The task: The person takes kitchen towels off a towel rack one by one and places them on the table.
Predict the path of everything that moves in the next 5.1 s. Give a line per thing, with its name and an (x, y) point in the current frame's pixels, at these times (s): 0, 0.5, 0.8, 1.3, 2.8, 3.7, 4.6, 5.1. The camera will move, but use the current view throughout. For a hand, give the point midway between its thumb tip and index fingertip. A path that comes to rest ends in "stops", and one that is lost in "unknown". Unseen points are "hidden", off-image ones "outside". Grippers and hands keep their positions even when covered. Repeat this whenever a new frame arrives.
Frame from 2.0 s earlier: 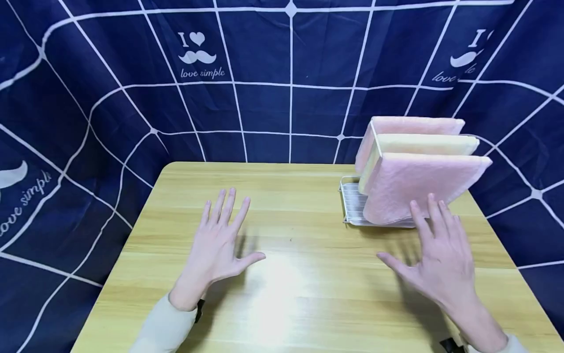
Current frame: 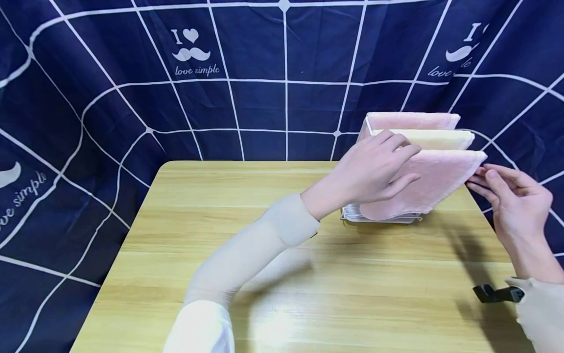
pink towel: (420, 183) (418, 184) (419, 185) (420, 184) (425, 179) (428, 156) (437, 159) (407, 174)
left hand: (428, 163) (443, 153) (451, 153) (450, 153) (456, 146) (443, 122) (446, 116) (413, 131)
right hand: (498, 168) (498, 158) stops

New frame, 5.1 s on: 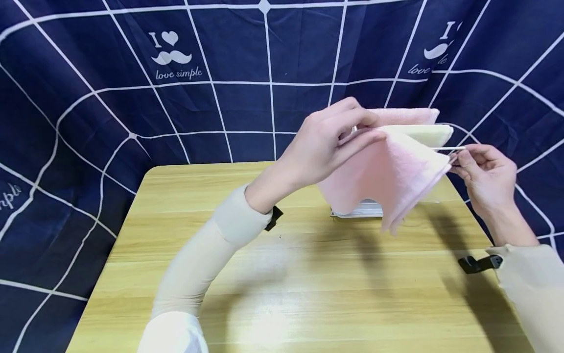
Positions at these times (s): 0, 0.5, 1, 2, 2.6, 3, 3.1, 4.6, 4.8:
pink towel: (388, 175) (339, 202) (302, 223) (290, 221) (294, 243) (291, 230) (291, 227) (294, 204) (295, 206)
left hand: (391, 133) (348, 156) (324, 179) (309, 191) (314, 204) (312, 191) (312, 189) (308, 174) (307, 175)

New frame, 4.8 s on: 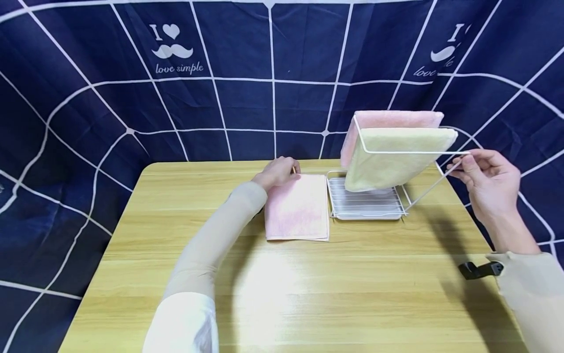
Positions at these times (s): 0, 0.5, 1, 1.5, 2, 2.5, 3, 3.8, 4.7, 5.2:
left hand: (308, 176) (306, 177) (313, 170) (328, 161) (352, 147) (385, 127) (410, 125) (413, 135) stops

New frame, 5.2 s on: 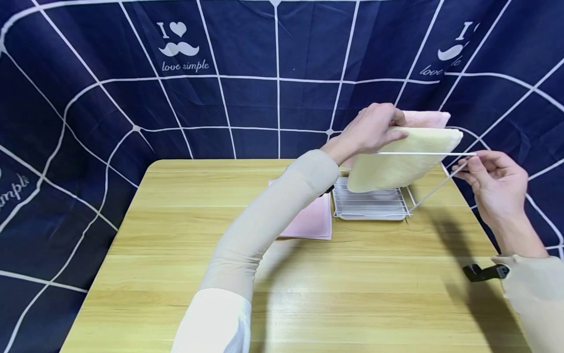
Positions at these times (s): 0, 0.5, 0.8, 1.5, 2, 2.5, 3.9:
pale yellow towel: (400, 158) (400, 157) (399, 156) (402, 151) (411, 142) (414, 132) hidden
left hand: (417, 133) (419, 130) (418, 128) (419, 124) (422, 113) (420, 103) unknown

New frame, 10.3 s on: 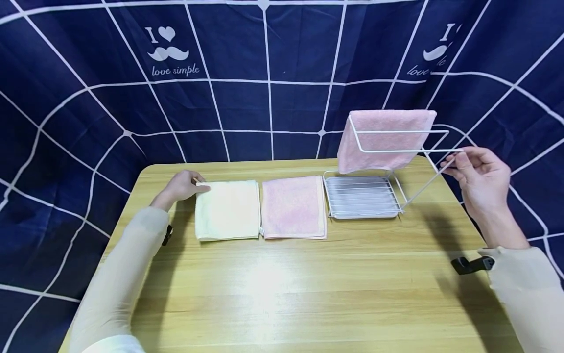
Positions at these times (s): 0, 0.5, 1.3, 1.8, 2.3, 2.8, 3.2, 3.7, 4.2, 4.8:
left hand: (214, 186) (217, 185) (233, 154) (279, 139) (329, 126) (363, 108) (379, 103) (387, 110) (387, 118) (388, 115)

